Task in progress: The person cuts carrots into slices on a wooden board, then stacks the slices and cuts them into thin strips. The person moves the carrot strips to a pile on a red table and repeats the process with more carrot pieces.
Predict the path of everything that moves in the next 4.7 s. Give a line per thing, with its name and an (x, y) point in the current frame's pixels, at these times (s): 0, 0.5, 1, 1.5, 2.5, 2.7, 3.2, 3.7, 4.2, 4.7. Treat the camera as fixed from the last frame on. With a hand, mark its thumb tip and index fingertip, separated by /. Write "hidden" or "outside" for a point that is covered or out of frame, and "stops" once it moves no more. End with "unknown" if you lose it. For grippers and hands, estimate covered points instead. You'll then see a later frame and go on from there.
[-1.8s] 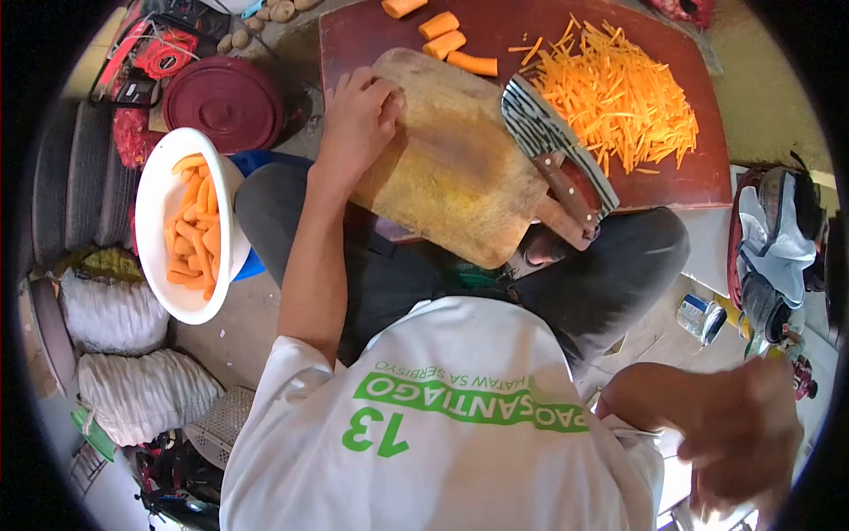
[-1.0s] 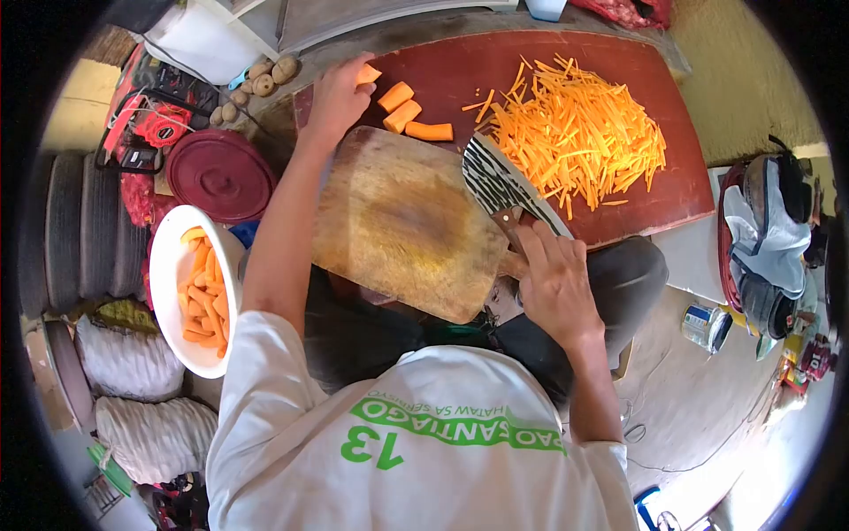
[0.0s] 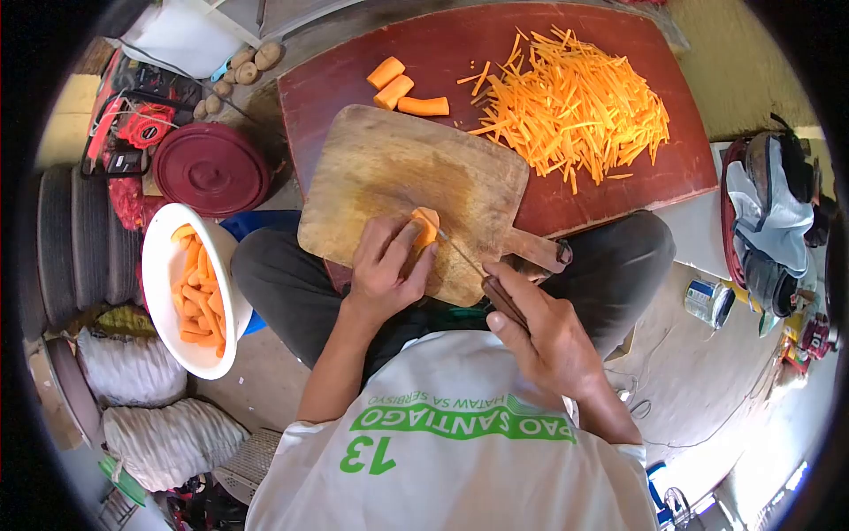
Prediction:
cleaver with patterned blade and wooden handle: (471, 263) (460, 261) (447, 231) (447, 256) (439, 251) (433, 244) (430, 242) (425, 237) (425, 247) (423, 249)
left hand: (428, 249)/(422, 226) (425, 255)/(427, 231) (427, 245)/(427, 227) (421, 252)/(425, 233) (422, 256)/(423, 235) (423, 257)/(425, 236) (422, 250)/(423, 231) (419, 262)/(422, 238) (419, 255)/(421, 235) (417, 267)/(418, 240)
right hand: (490, 323)/(495, 264) (488, 328)/(489, 272) (471, 277)/(467, 228) (484, 321)/(480, 268) (475, 315)/(473, 261) (472, 304)/(462, 256) (470, 296)/(459, 251) (459, 285)/(451, 243) (465, 294)/(453, 250) (467, 304)/(456, 258)

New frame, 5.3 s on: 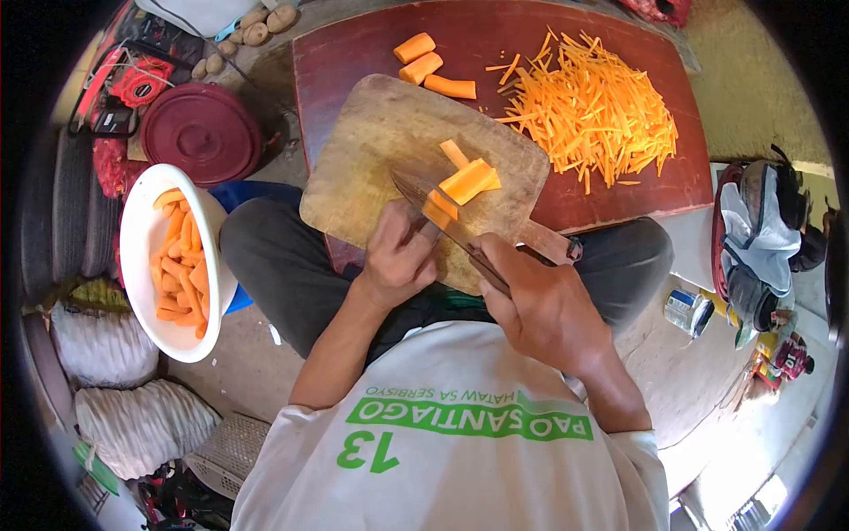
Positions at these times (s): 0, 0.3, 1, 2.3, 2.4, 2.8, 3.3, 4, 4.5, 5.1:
cleaver with patterned blade and wooden handle: (452, 231) (454, 240) (456, 234) (455, 242) (455, 241) (445, 215) (459, 236) (439, 218) (479, 211) (543, 213)
left hand: (427, 247)/(437, 221) (430, 252)/(437, 228) (427, 249)/(438, 221) (422, 245)/(434, 218) (423, 245)/(435, 217) (421, 244)/(432, 220) (421, 241)/(432, 217) (420, 242)/(430, 223) (439, 227)/(432, 203) (461, 207)/(463, 166)
right hand: (488, 289)/(478, 243) (498, 299)/(491, 249) (493, 294)/(491, 248) (489, 296)/(490, 256) (488, 296)/(488, 255) (474, 264)/(472, 231) (492, 294)/(494, 253) (470, 265)/(465, 234) (507, 258)/(504, 242) (544, 234)/(534, 229)

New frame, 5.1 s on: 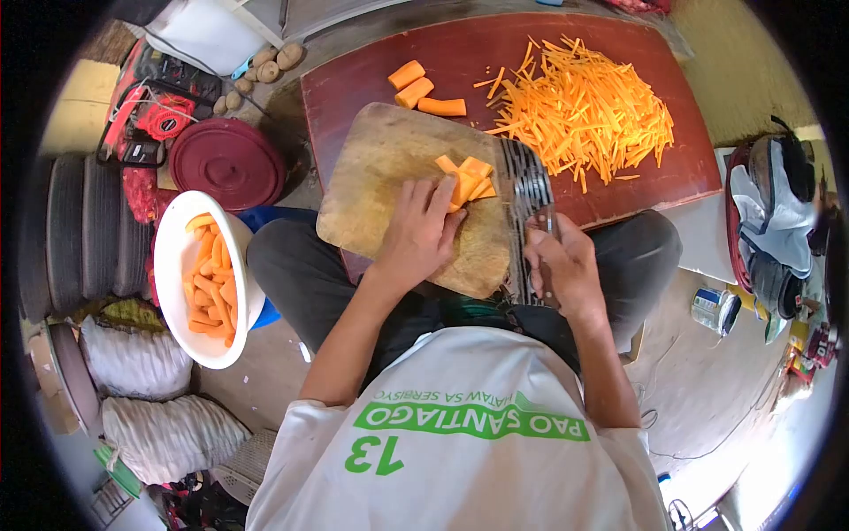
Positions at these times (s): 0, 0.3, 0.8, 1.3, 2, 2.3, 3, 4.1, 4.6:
cleaver with patterned blade and wooden handle: (532, 212) (469, 185) (532, 207) (572, 217) (498, 208) (523, 192) (499, 211) (536, 162) (553, 188)
wooden cutting board: (422, 198) (422, 198) (422, 198) (422, 198) (422, 198) (422, 198) (422, 198) (422, 198) (433, 215)
bunch of flat carrot slices: (466, 181) (431, 164) (407, 158) stops
short carrot slice: hidden (522, 196) (529, 199) (536, 202) hidden hidden (460, 198) (484, 241) (484, 241)
left hand: (458, 216)/(454, 177) (423, 196)/(413, 160) (402, 178)/(382, 145) (523, 214)/(525, 189) (480, 227)/(478, 201) (473, 239)/(477, 209) (456, 235)/(464, 210) (450, 203)/(443, 182) (358, 187)/(338, 166)
right hand: (534, 232)/(527, 229) (470, 231)/(467, 200) (546, 235)/(538, 228) (605, 233)/(580, 225) (506, 248)/(498, 214) (525, 224)/(519, 191) (510, 253)/(503, 220) (555, 195)/(547, 165) (577, 227)/(563, 202)

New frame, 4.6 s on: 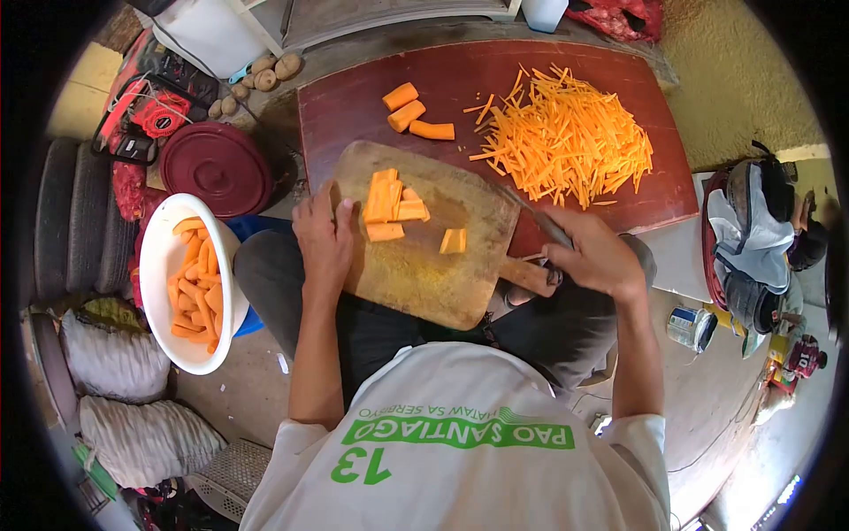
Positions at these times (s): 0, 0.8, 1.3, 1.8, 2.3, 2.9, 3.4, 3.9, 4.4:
cleaver with patterned blade and wooden handle: (533, 214) (512, 261) (488, 303) (489, 278) (513, 255) (472, 246) (467, 258) (445, 238) (451, 253)
bunch of flat carrot slices: (391, 204) (395, 214) (379, 204) (381, 225) (359, 213) stops
short carrot slice: (454, 240) (454, 240) (454, 240) (454, 240) (466, 228) (442, 221) (440, 220) (441, 221) (446, 228)
left hand: (347, 203)/(330, 181) (399, 229)/(405, 208) (398, 229)/(400, 211) (374, 238)/(391, 224) (450, 249)/(458, 238) (438, 246)/(439, 229) (433, 257)/(436, 239) (436, 251)/(436, 239) (429, 257)/(429, 238)
right hand: (554, 250)/(542, 226) (520, 305)/(524, 266) (522, 359)/(519, 316) (538, 331)/(529, 292) (516, 294)/(516, 266) (484, 284)/(487, 245) (483, 300)/(489, 265) (465, 278)/(469, 252) (470, 297)/(478, 272)

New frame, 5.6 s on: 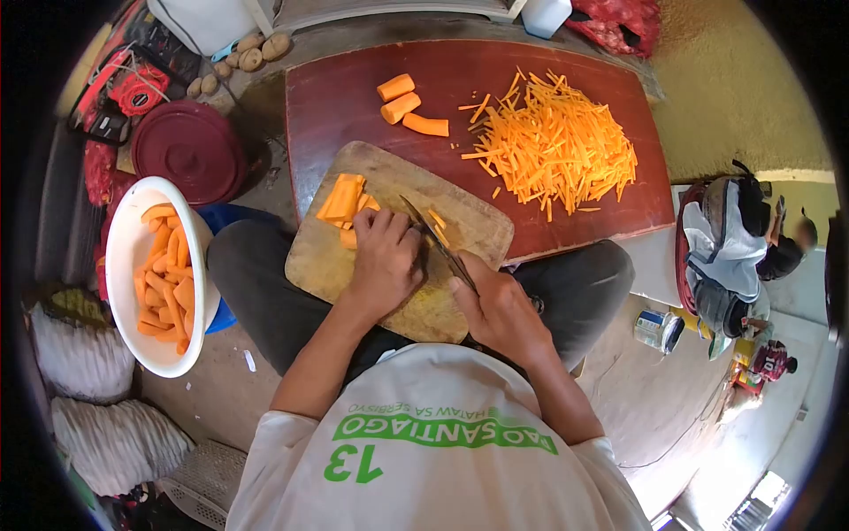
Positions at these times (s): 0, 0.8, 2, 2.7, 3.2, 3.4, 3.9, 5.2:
cleaver with patterned blade and wooden handle: (439, 244) (522, 190) (457, 240) (450, 243) (444, 239) (430, 223) (435, 235) (437, 239)
long carrot slice: hidden hidden (417, 206) (425, 212) (428, 217) (429, 217) (429, 224) (426, 225)
left hand: (415, 265)/(418, 237) (345, 207)/(342, 177) (430, 241)/(427, 223) (417, 250)/(425, 230) (412, 253)/(429, 226) (412, 252)/(427, 225) (405, 258)/(423, 230) (405, 257)/(420, 230)
right hand: (457, 288)/(461, 259) (537, 210)/(530, 209) (471, 278)/(479, 260) (466, 282)/(472, 253) (461, 280)/(467, 252) (447, 267)/(455, 240) (454, 277)/(463, 255) (453, 282)/(459, 260)

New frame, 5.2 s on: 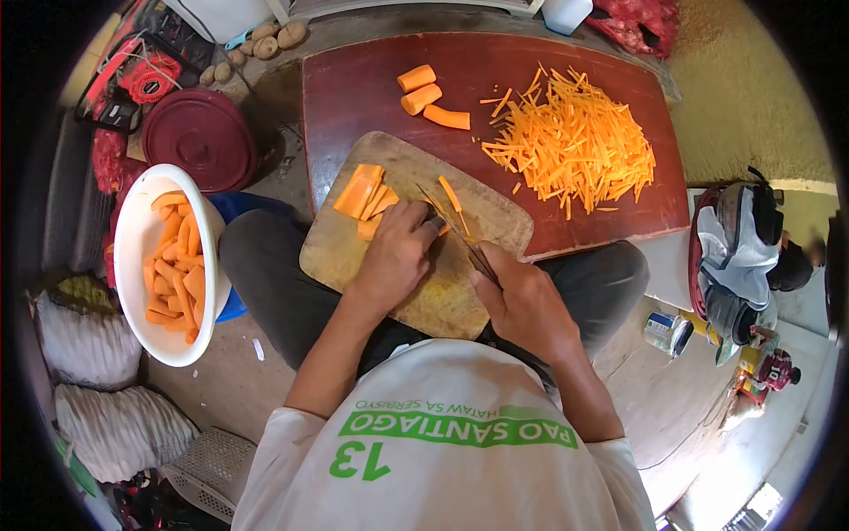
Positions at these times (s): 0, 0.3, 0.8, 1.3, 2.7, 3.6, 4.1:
cleaver with patterned blade and wooden handle: (458, 234) (449, 226) (454, 233) (449, 230) (445, 228) (529, 203) (491, 220)
left hand: (424, 251)/(440, 224) (428, 245)/(441, 223) (425, 250)/(437, 224) (425, 249)/(434, 224) (429, 251)/(432, 227) (392, 205)/(388, 183) (377, 193)/(364, 168)
right hand: (473, 278)/(479, 256) (463, 267)/(472, 241) (469, 278)/(478, 258) (461, 273)/(470, 250) (459, 270)/(465, 248) (540, 223)/(538, 221) (503, 259)/(504, 239)

